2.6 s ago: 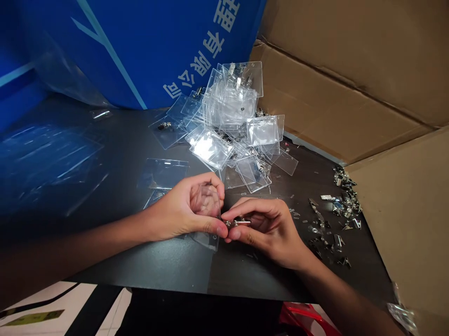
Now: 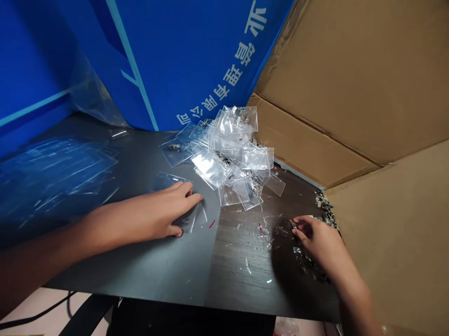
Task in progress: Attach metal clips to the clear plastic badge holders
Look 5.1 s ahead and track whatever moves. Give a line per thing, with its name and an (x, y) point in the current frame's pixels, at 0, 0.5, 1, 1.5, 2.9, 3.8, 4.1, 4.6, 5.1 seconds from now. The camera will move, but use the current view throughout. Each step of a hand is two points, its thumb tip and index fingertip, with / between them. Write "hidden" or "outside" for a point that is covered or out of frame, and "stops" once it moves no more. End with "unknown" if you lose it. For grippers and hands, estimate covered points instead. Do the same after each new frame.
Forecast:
clear plastic badge holder: (188, 211) (204, 207) (221, 232) (223, 218) (218, 226) (224, 228) (223, 226) (218, 220) (213, 222)
metal badge clip: (293, 225) (257, 204) (253, 223) (244, 237) (246, 211) (248, 210) (247, 211) (244, 222) (239, 221)
right hand: (297, 229)/(291, 224) (257, 205)/(244, 199) (228, 222)/(228, 231) (220, 233)/(216, 221) (229, 223)/(228, 209) (234, 222)/(234, 213) (229, 230)/(231, 216) (223, 227)/(227, 230) (233, 226)/(222, 222)

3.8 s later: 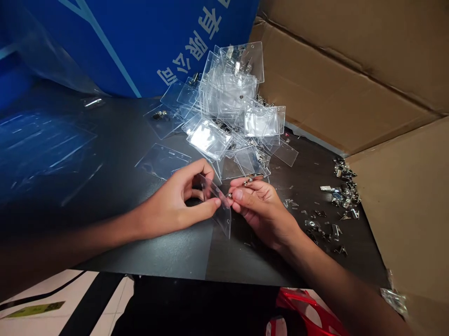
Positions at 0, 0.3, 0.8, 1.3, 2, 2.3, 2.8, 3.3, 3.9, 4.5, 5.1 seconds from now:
clear plastic badge holder: (215, 204) (216, 202) (210, 196) (204, 199) (201, 193) (203, 191) (203, 199) (222, 198) (255, 124) (263, 124) (263, 124)
metal badge clip: (247, 182) (246, 183) (242, 196) (235, 195) (233, 201) (234, 200) (236, 203) (248, 181) (271, 115) hidden hidden
clear plastic badge holder: hidden hidden hidden hidden hidden hidden hidden (160, 162) (160, 162) (160, 162) (197, 176)
left hand: (224, 206)/(211, 191) (222, 201)/(208, 187) (222, 197)/(207, 184) (217, 202)/(207, 182) (219, 197)/(200, 174) (221, 197)/(203, 174) (222, 204)/(202, 181) (225, 195)/(207, 197) (221, 191)/(211, 200) (206, 188)/(206, 177) (204, 190)/(208, 178)
right hand: (228, 196)/(230, 186) (222, 207)/(228, 190) (215, 204)/(222, 206) (227, 202)/(214, 197) (224, 211)/(214, 204) (226, 209)/(214, 205) (222, 210)/(224, 212) (232, 184)/(234, 189) (267, 119)/(268, 112) (302, 169)/(300, 159) (313, 224)/(308, 219)

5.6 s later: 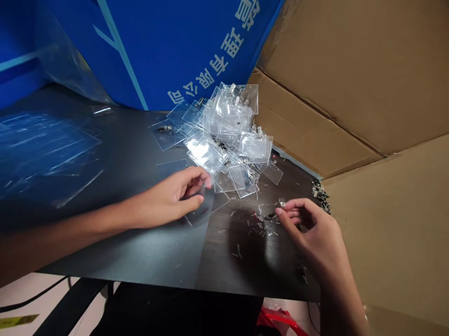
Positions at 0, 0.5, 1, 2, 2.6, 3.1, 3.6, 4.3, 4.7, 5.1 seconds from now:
clear plastic badge holder: (199, 201) (181, 215) (202, 193) (200, 202) (203, 202) (205, 202) (203, 202) (203, 198) (203, 202) (209, 196)
metal badge clip: (282, 206) (210, 197) (227, 202) (221, 201) (218, 204) (224, 209) (220, 205) (225, 206) (222, 207) (237, 191)
left hand: (204, 203)/(206, 193) (196, 199)/(186, 201) (204, 186)/(200, 172) (205, 198)/(221, 174) (216, 203)/(209, 184) (215, 204)/(216, 185) (215, 201)/(216, 179) (216, 205)/(212, 180) (216, 208)/(211, 184) (209, 186)/(206, 187)
right hand: (276, 210)/(281, 214) (207, 196)/(206, 208) (214, 199)/(211, 207) (218, 201)/(211, 202) (214, 208)/(210, 198) (201, 215)/(216, 217) (214, 209)/(209, 211) (208, 214)/(207, 212) (214, 208)/(209, 215) (228, 192)/(230, 181)

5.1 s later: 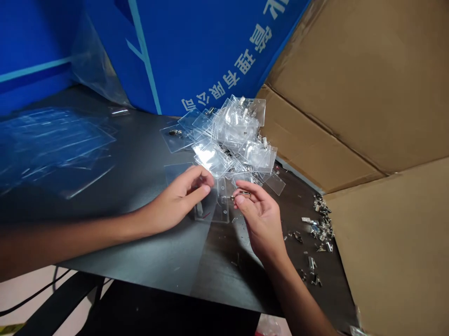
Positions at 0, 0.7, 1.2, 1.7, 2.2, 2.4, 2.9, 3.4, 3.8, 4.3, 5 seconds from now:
clear plastic badge holder: (214, 199) (258, 153) (261, 156) stops
metal badge clip: (241, 195) (270, 134) hidden hidden hidden hidden hidden hidden hidden hidden hidden
clear plastic badge holder: (179, 176) (179, 176) (181, 179) (187, 181) (207, 197) (211, 198) (211, 205) (215, 197) (213, 207) (213, 199) (208, 196)
metal badge clip: hidden hidden hidden hidden hidden hidden (240, 203) (234, 209) (229, 207) (225, 207) (231, 204)
left hand: (215, 188)/(211, 189) (215, 209)/(213, 209) (202, 194)/(200, 186) (198, 196)/(193, 185) (220, 205)/(224, 190) (224, 196)/(229, 180) (224, 181)/(231, 195) (219, 210)/(218, 167) (211, 199)/(222, 171) (215, 208)/(218, 167) (209, 199)/(219, 167)
right hand: (233, 195)/(235, 186) (269, 132)/(269, 127) (289, 168)/(286, 162) (298, 256)/(300, 250) (282, 211)/(278, 208) (246, 198)/(238, 194) (220, 199)/(224, 209) (220, 205)/(213, 216) (221, 210)/(209, 195) (224, 200)/(215, 202) (221, 215)/(217, 183)

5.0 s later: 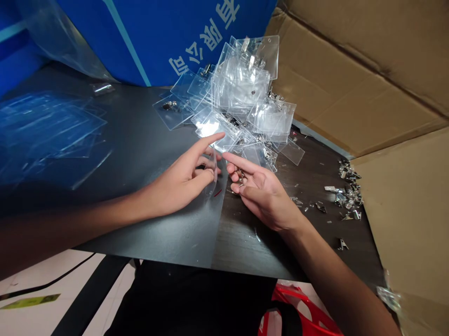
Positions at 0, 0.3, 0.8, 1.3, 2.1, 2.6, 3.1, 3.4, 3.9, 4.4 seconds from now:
clear plastic badge holder: (214, 173) (219, 180) (219, 182) (219, 180) (213, 177) (215, 179) (214, 182) (209, 190) (209, 195) (212, 195)
metal badge clip: (241, 178) (242, 182) (244, 177) (241, 178) (240, 176) (240, 177) (241, 182) (238, 192) (239, 198) (238, 185)
left hand: (216, 176)/(224, 138) (223, 183)/(226, 159) (224, 182)/(223, 161) (225, 181)/(222, 161) (226, 176)/(223, 152) (231, 183)/(227, 156) (231, 187)/(224, 163) (230, 193)/(227, 172) (231, 197)/(231, 181) (236, 189)/(226, 181)
right hand: (232, 191)/(223, 157) (233, 184)/(240, 174) (228, 186)/(243, 177) (229, 181)/(250, 179) (228, 183)/(247, 176) (236, 182)/(240, 185) (234, 185)/(232, 181) (230, 191)/(222, 192) (235, 193)/(223, 199) (227, 192)/(234, 184)

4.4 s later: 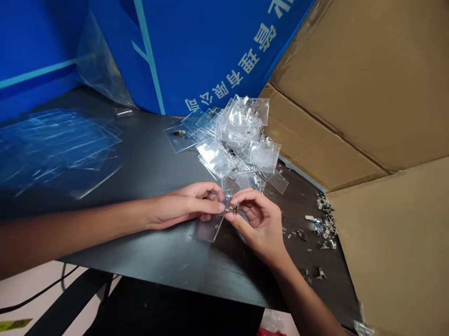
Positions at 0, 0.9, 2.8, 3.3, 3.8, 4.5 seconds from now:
clear plastic badge holder: (211, 216) (239, 186) hidden hidden hidden hidden
metal badge clip: (234, 208) (255, 172) hidden hidden hidden hidden
bunch of clear badge holders: hidden (75, 151) (86, 155) (136, 178) (143, 184) (171, 194)
left hand: (232, 211)/(223, 204) (231, 211)/(224, 212) (122, 154)/(102, 133) (156, 188)/(150, 160) (158, 191)/(150, 164) (183, 211)/(179, 184)
right hand: (225, 213)/(231, 208) (253, 178)/(252, 170) (296, 256)/(304, 248) (297, 255)/(300, 251) (299, 256)/(301, 249) (296, 252)/(298, 249)

